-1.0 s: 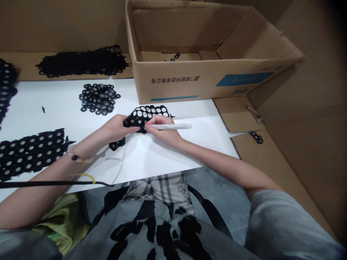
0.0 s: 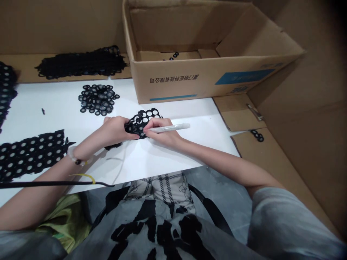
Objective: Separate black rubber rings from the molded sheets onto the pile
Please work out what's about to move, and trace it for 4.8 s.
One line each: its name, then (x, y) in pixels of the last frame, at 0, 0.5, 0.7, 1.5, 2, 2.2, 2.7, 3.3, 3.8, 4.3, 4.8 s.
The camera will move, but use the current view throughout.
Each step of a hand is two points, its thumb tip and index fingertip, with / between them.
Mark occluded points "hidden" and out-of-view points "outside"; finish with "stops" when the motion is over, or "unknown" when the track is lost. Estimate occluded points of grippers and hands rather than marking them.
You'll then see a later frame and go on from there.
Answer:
white pen-shaped tool: (169, 128) (166, 130) (164, 132) (162, 133) (168, 128) (169, 127) (168, 127) (169, 127) (169, 128) (172, 125) (168, 131)
left hand: (139, 137)/(126, 134) (136, 137)/(127, 135) (135, 136)/(126, 137) (139, 135)/(130, 135) (135, 134)/(131, 134) (139, 134)/(132, 134) (141, 132)/(134, 134) (141, 134)/(134, 134) (140, 134)/(133, 135) (141, 134)/(135, 134) (144, 133)/(135, 133)

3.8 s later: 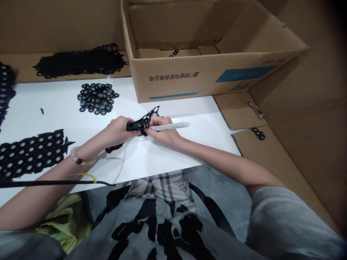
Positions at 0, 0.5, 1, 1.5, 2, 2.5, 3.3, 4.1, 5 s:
white pen-shaped tool: (169, 126) (172, 124) (168, 129) (172, 125) (165, 129) (167, 128) (167, 126) (167, 127) (174, 121)
left hand: (140, 133)/(132, 134) (141, 133)/(134, 133) (143, 132)/(134, 132) (141, 133)/(132, 132) (143, 131)/(137, 132) (139, 134)/(131, 135) (138, 134)/(133, 123) (139, 134)/(129, 134) (134, 129)/(131, 119)

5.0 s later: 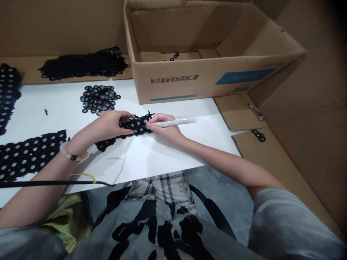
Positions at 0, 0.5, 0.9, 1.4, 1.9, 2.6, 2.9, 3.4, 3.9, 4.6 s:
black perforated rubber sheet: (134, 126) (134, 127) (133, 123) (133, 124) (133, 124) (131, 122) (129, 120) (131, 126) stops
white pen-shaped tool: (174, 122) (172, 129) (172, 127) (172, 126) (174, 125) (175, 128) (178, 126) (173, 128) (170, 135) (175, 127)
left hand: (135, 130)/(132, 120) (140, 133)/(131, 131) (137, 125)/(131, 123) (141, 128)/(133, 124) (139, 131)/(131, 124) (138, 129)/(134, 125) (134, 129)/(129, 122) (141, 130)/(130, 130) (141, 130)/(132, 134) (142, 130)/(136, 129)
right hand: (146, 124)/(149, 126) (145, 129)/(147, 131) (145, 128)/(148, 129) (145, 127)/(147, 128) (145, 126)/(148, 128) (146, 127)/(149, 128) (148, 126)/(151, 128) (145, 127)/(148, 129) (145, 129)/(146, 132) (146, 126)/(149, 128)

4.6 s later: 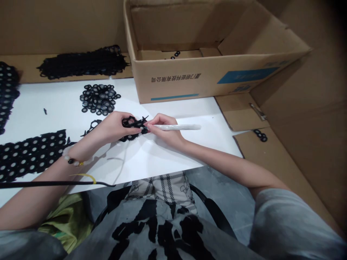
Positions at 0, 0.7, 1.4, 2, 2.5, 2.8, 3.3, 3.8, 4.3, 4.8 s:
black perforated rubber sheet: (131, 126) (132, 127) (126, 125) (130, 122) (134, 116) (133, 121) (127, 120) (128, 118) (136, 120) (134, 116)
white pen-shaped tool: (176, 127) (176, 129) (173, 124) hidden hidden hidden hidden (172, 116) stops
left hand: (143, 130)/(136, 129) (142, 129)/(137, 130) (139, 125)/(134, 124) (127, 113)/(129, 107) unknown
right hand: (147, 125)/(150, 128) (147, 126)/(150, 128) (163, 116)/(158, 118) (142, 120)/(147, 123) (143, 117)/(151, 122) (144, 114)/(148, 119) (138, 120)/(138, 119) (139, 118)/(139, 119) (142, 122)/(147, 114) (141, 122)/(147, 109)

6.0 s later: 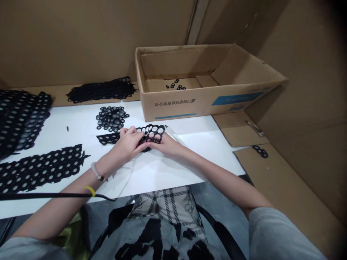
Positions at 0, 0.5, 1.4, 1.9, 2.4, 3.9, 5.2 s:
black perforated rubber sheet: (143, 134) (139, 136) (136, 136) (137, 136) (142, 136) stops
left hand: (148, 140)/(142, 145) (134, 126)/(133, 135) (116, 114)/(120, 123) (118, 117)/(117, 108) (150, 143)/(140, 146) (121, 119)/(125, 114) (120, 120)/(122, 115)
right hand: (145, 144)/(149, 146) (151, 134)/(154, 137) (149, 139)/(153, 133) (149, 139)/(153, 135) (147, 142)/(151, 137) (149, 138)/(156, 131) (149, 138)/(156, 128)

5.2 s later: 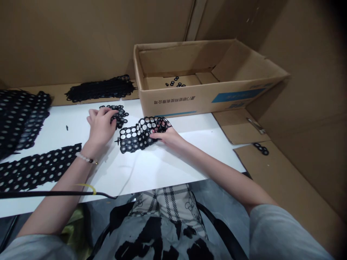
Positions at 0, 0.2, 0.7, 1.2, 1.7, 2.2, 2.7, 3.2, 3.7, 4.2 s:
black perforated rubber sheet: (141, 134) (142, 134) (140, 134) (137, 141) (137, 141) (142, 138) (147, 135) (147, 131) stops
left hand: (120, 118)/(121, 114) (141, 133)/(139, 120) (134, 135)/(134, 135) (137, 141)/(134, 143) (135, 130)/(133, 127) (146, 139)/(136, 146) (139, 134)/(133, 142) (145, 136)/(139, 144) (116, 119)/(113, 124) (148, 140)/(141, 141)
right hand: (148, 136)/(155, 126) (147, 139)/(153, 125) (157, 120)/(155, 123) (152, 134)/(151, 123) (147, 142)/(148, 139) (145, 139)/(145, 135) (147, 136)/(150, 131) (148, 135)/(153, 130) (151, 132)/(156, 126) (150, 133)/(154, 129)

